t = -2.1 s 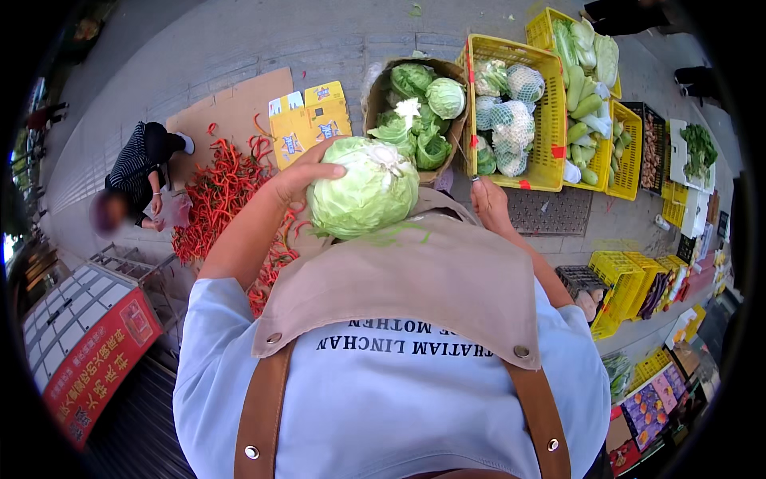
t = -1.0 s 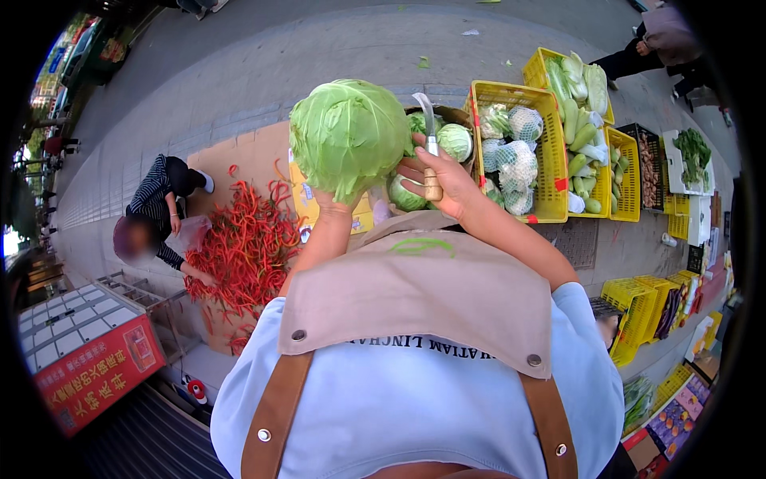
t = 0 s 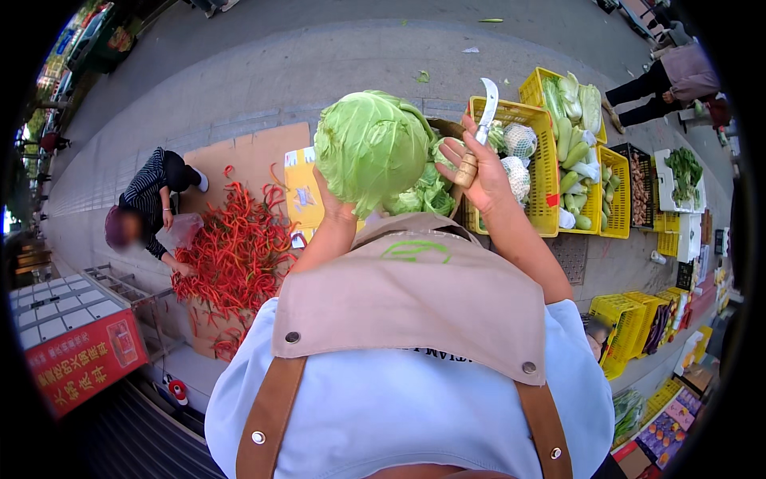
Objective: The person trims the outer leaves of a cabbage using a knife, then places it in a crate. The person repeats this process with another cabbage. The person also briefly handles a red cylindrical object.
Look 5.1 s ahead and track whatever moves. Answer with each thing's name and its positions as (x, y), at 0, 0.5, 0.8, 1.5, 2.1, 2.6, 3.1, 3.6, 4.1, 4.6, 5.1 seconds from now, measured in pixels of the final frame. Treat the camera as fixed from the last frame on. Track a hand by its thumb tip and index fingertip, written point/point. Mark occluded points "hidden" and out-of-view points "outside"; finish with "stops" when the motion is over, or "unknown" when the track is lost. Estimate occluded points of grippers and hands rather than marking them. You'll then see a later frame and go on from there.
green cabbage: (372, 150) (381, 138) (385, 136) (359, 200) (496, 207) stops
large pale green cabbage: (446, 152) (446, 152) (446, 152) (446, 152) (446, 152) (446, 152) (448, 154) (451, 153) (474, 97) (452, 70) (402, 161)
curved knife with wooden handle: (481, 132) (454, 146) (474, 58) (440, 119) (526, 212) (519, 221) (462, 158) (467, 156) (512, 124) (515, 93) (491, 149)
left hand: (318, 157)/(346, 136) (332, 145)/(359, 127) (341, 136)/(369, 121) (320, 180)/(342, 172) (487, 179)/(497, 196) (487, 204)/(483, 218) (427, 152)/(420, 166) (448, 151)/(437, 157) (479, 131)/(455, 97) (400, 23)/(431, 36) (369, 118)/(406, 122)
right hand: (466, 134)/(462, 124) (436, 160)/(442, 158) (461, 65)/(456, 70) (425, 130)/(427, 131) (521, 210)/(517, 205) (515, 217)/(514, 219) (453, 162)/(461, 155) (459, 158)/(469, 154) (501, 121)/(499, 116) (510, 97)/(490, 85) (481, 167)/(492, 150)

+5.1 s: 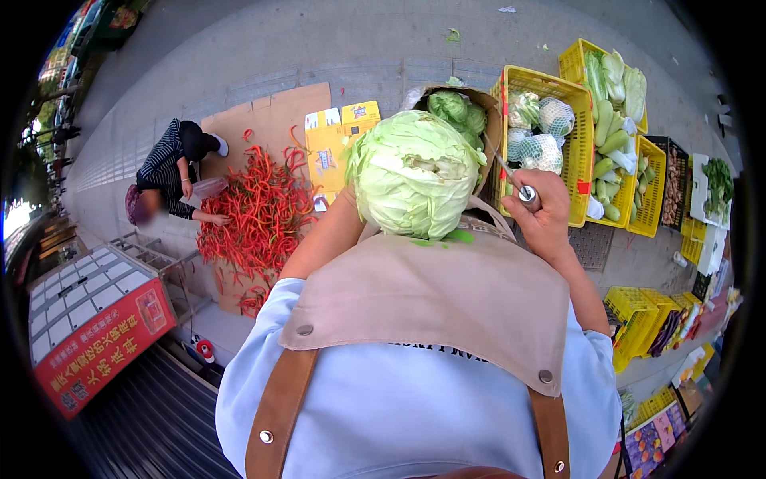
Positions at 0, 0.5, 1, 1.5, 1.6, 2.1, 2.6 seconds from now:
large pale green cabbage: (413, 174) (400, 176) (400, 188) (403, 199) (404, 199) (410, 198) (408, 204)
curved knife with wooden handle: (515, 182) (434, 197) (407, 189) (521, 118) (519, 117) (446, 218) (443, 214)
left hand: (377, 120)/(422, 121) (367, 132)/(406, 130) (370, 150)/(406, 146) (380, 154)/(416, 152) (370, 151)/(407, 153) (365, 145)/(400, 149) (369, 151)/(405, 158)
right hand: (499, 203)/(516, 181) (441, 204)/(463, 157) (449, 191)/(454, 161) (489, 156)/(499, 146) (492, 149)/(498, 144) (465, 230)/(480, 205) (462, 219)/(475, 193)

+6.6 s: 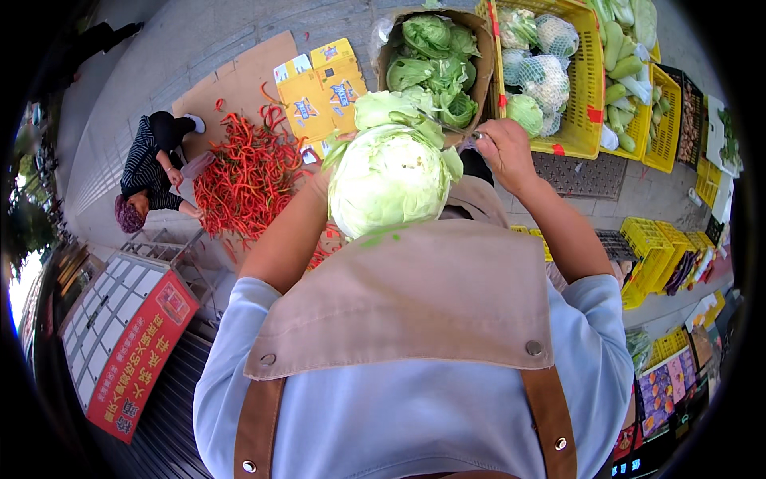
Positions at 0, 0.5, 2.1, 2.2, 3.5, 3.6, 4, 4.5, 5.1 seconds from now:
large pale green cabbage: hidden (383, 185) (383, 176) (384, 176) (382, 208) (381, 210) (370, 210) stops
curved knife with wooden handle: (468, 143) (454, 196) (450, 152) (450, 152) (464, 33) (457, 34) (469, 146) (426, 194) (422, 157)
right hand: (470, 145)/(481, 134) (472, 209)/(486, 189) (464, 160)/(475, 133) (464, 159)/(475, 131) (445, 65)/(457, 61) (443, 69)/(463, 61) (462, 171)/(474, 139) (461, 216)/(472, 183) (459, 174)/(470, 159)

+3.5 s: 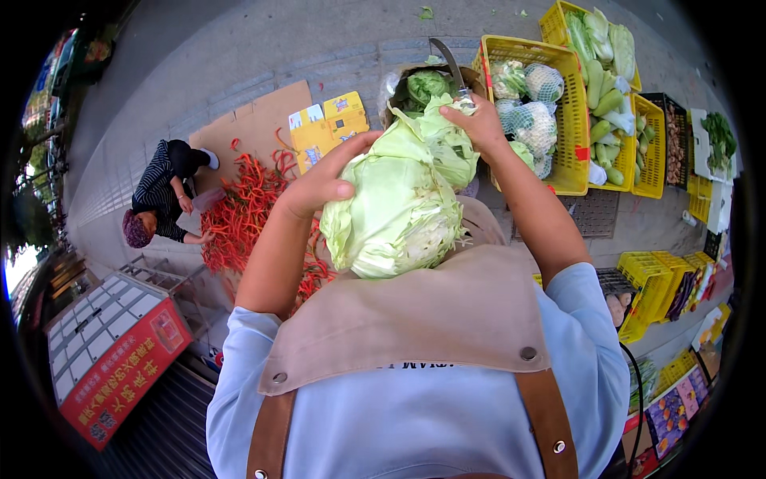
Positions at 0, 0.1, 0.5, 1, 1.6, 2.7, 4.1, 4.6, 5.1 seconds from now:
large pale green cabbage: (391, 210) (390, 212) (381, 213) (379, 210) (379, 208) (372, 212) (387, 199) (406, 173) (361, 136)
curved knife with wooden handle: (457, 81) (452, 82) (460, 162) (427, 200) (423, 178) (427, 179) (447, 94) (429, 98) (402, 43)
left hand: (352, 190)/(388, 137) (347, 200)/(383, 143) (334, 200)/(370, 154) (337, 200)/(367, 153) (338, 202)/(371, 152) (333, 159)/(363, 158) (354, 137)/(387, 139) (332, 182)/(340, 135) (315, 129)/(357, 107)
right hand: (442, 109)/(452, 106) (441, 113)/(457, 106) (455, 178)/(465, 158) (456, 216)/(463, 190) (454, 190)/(463, 180) (446, 192)/(456, 174) (430, 113)/(444, 104) (440, 121)/(412, 127) (409, 87)/(424, 92)

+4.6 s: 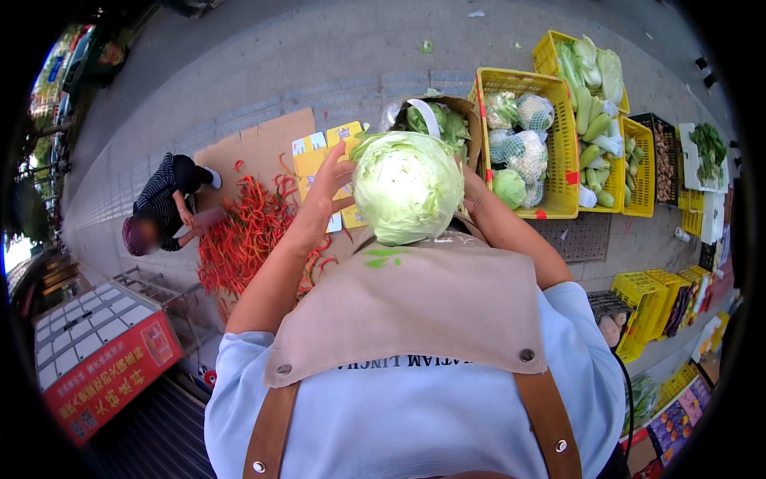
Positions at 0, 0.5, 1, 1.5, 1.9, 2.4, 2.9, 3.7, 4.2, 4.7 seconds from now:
large pale green cabbage: (407, 187) (367, 151) (366, 130) (391, 167) (375, 201) (364, 213) (370, 209) (364, 205) (369, 193) (373, 181)
curved knife with wooden handle: (429, 121) (407, 70) (428, 66) (415, 116) (406, 154) (394, 197) (402, 187) (438, 183) (460, 142) (423, 131)
left hand: (342, 187)/(349, 150) (327, 143)/(365, 125) (321, 130)/(364, 115) (298, 130)/(343, 123) (333, 164)/(354, 170) (334, 202)/(351, 173) (353, 201)/(363, 167) (338, 202)/(351, 159) (342, 199)/(353, 149) (355, 177)/(370, 137)
right hand: (438, 142)/(412, 148) (412, 108)/(425, 114) (439, 116)/(422, 116) (432, 150)/(406, 162) (430, 172)/(431, 195) (416, 217)/(424, 200) (424, 198)/(435, 186) (457, 190)/(462, 222) (461, 173)/(462, 183) (423, 155)/(421, 134)

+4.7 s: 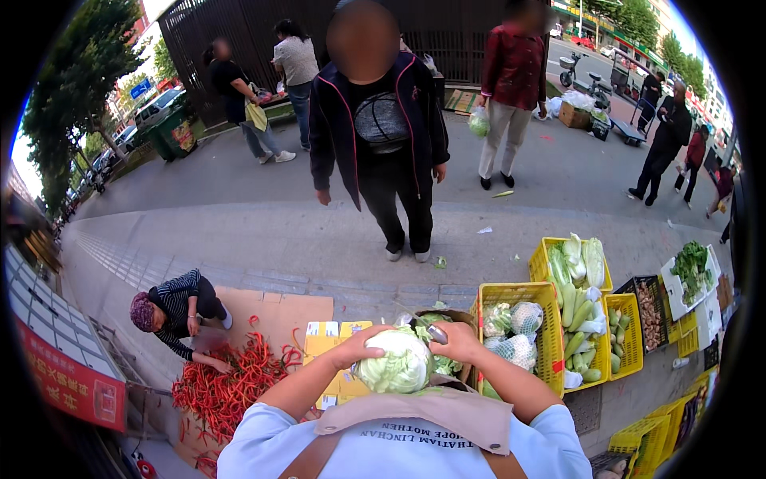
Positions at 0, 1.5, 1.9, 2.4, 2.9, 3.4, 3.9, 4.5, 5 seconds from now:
large pale green cabbage: (394, 360) (384, 391) (441, 394) (473, 393) (461, 394) (443, 371) (434, 364) (436, 369) (435, 375)
curved knife with wooden handle: (433, 332) (439, 373) (481, 374) (488, 373) (496, 371) (505, 369) (444, 380) (445, 394) (513, 328)
left hand: (385, 354)/(396, 331) (368, 365)/(388, 370) (435, 391)/(430, 367) (453, 399)/(453, 343) (436, 360)/(455, 370) (436, 344)/(459, 347) (437, 336)/(454, 345) (427, 324)/(449, 338) (422, 325)/(447, 341)
right hand: (431, 348)/(432, 334) (431, 381)/(425, 374) (472, 384)/(458, 382) (489, 374)/(471, 363) (474, 378)/(457, 374) (487, 377)/(494, 368) (435, 387)/(437, 360) (450, 397)/(448, 378) (510, 343)/(515, 335)

